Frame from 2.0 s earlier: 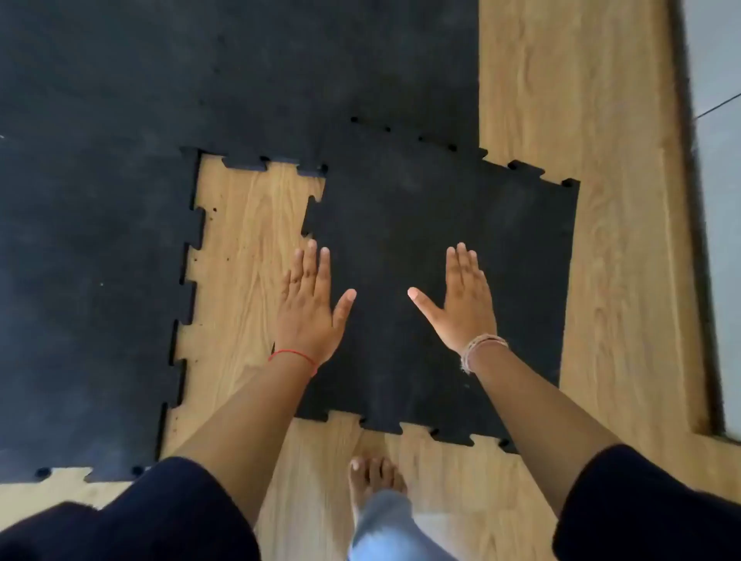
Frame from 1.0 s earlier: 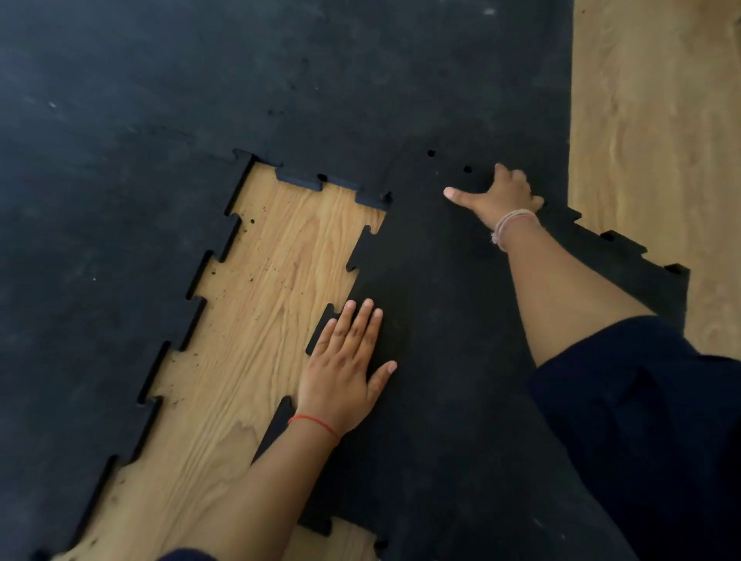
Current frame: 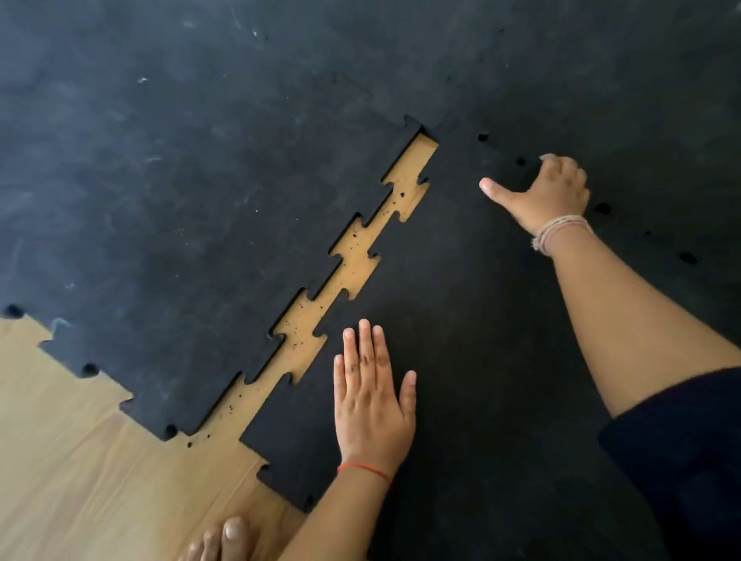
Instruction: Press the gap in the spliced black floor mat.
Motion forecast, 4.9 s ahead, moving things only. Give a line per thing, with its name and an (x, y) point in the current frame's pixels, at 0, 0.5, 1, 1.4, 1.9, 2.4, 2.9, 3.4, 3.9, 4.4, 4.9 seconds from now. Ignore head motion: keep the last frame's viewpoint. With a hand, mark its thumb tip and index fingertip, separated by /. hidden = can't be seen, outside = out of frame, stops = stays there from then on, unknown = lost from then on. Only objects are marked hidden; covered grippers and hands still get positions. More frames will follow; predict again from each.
black interlocking floor mat tile: (521, 399) (505, 386) (497, 385) (490, 375) (488, 367) (482, 380) (481, 390) (473, 374) (477, 380) (468, 382) (468, 382)
left hand: (408, 368)/(372, 329) (370, 371)/(339, 324) (302, 421)/(226, 416) (295, 418)/(220, 408) (293, 415)/(220, 404) (273, 434)/(206, 425) (246, 459)/(182, 448) (237, 376)/(179, 361) (273, 418)/(219, 395) (281, 422)/(232, 395) (315, 380)/(294, 336)
right hand: (486, 175)/(547, 156) (436, 212)/(493, 167) (328, 259)/(365, 190) (323, 252)/(362, 185) (329, 249)/(380, 194) (265, 346)/(316, 268) (266, 331)/(316, 284) (265, 305)/(312, 260) (265, 341)/(313, 274) (259, 367)/(281, 293) (320, 360)/(355, 305)

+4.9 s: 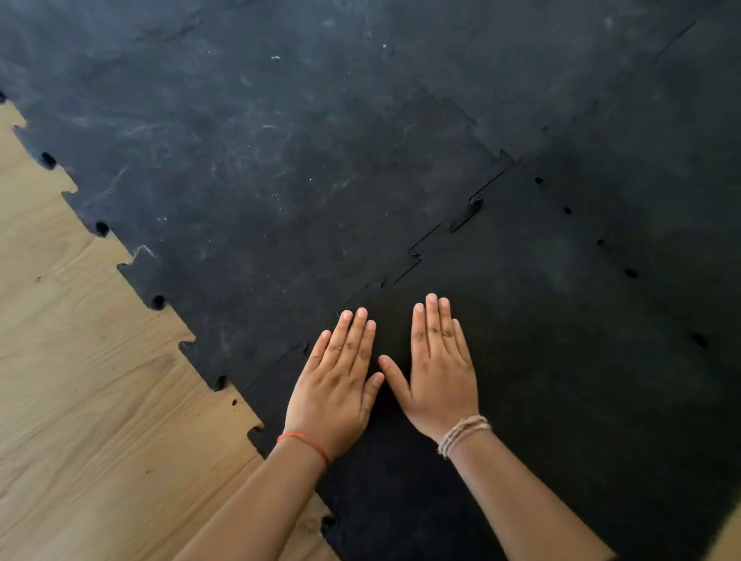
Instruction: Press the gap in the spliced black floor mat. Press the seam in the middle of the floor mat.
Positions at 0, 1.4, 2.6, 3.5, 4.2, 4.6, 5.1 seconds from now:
left hand: (379, 366)/(363, 321) (475, 304)/(453, 246) (501, 276)/(481, 239) (502, 275)/(481, 241) (542, 169)/(562, 145) (497, 221)/(462, 171) (472, 248)/(450, 225)
right hand: (385, 349)/(424, 307) (488, 278)/(518, 236) (539, 232)/(599, 223) (516, 226)/(569, 204) (562, 214)/(607, 212) (545, 216)/(588, 206) (514, 194)/(548, 193)

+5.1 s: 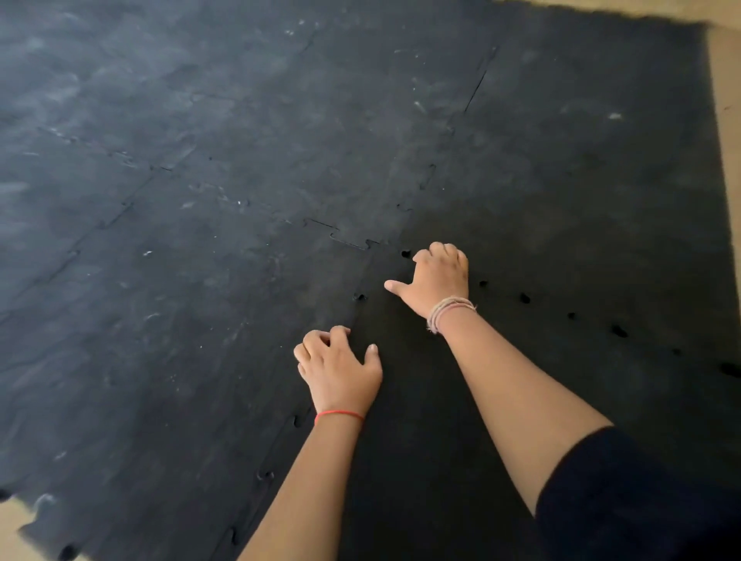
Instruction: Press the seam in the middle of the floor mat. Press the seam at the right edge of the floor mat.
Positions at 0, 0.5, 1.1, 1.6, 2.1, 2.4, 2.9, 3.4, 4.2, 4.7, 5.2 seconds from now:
left hand: (369, 342)/(343, 328) (374, 344)/(311, 339) (380, 350)/(326, 339) (379, 355)/(327, 337) (387, 371)/(343, 347) (383, 384)/(335, 352) (321, 469)/(276, 426) (393, 333)/(374, 314) (409, 301)/(387, 279) (411, 302)/(393, 252) (409, 305)/(392, 255)
right hand: (386, 276)/(419, 259) (381, 278)/(422, 260) (388, 281)/(421, 261) (393, 282)/(424, 256) (374, 319)/(376, 279) (368, 328)/(369, 285) (326, 422)/(321, 356) (391, 342)/(389, 312) (416, 316)/(451, 287) (409, 321)/(436, 271) (407, 325)/(431, 274)

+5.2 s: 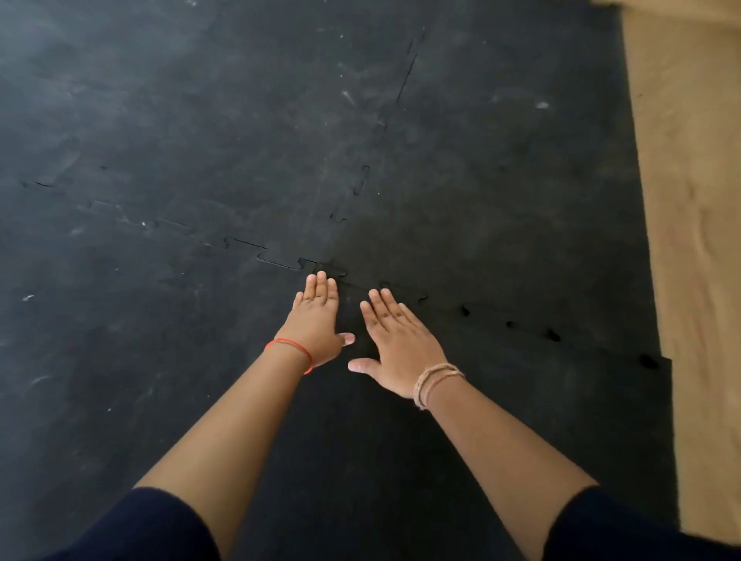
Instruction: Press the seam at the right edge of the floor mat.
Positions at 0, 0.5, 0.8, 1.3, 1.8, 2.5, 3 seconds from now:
left hand: (351, 328)/(329, 274) (429, 341)/(420, 299) (482, 366)/(461, 313) (492, 362)/(474, 313) (563, 387)/(540, 335) (619, 404)/(602, 353) (533, 381)/(509, 329)
right hand: (350, 354)/(371, 295) (411, 350)/(450, 297) (487, 364)/(527, 327) (494, 371)/(524, 323) (544, 405)/(568, 345) (609, 401)/(657, 369) (554, 400)/(599, 375)

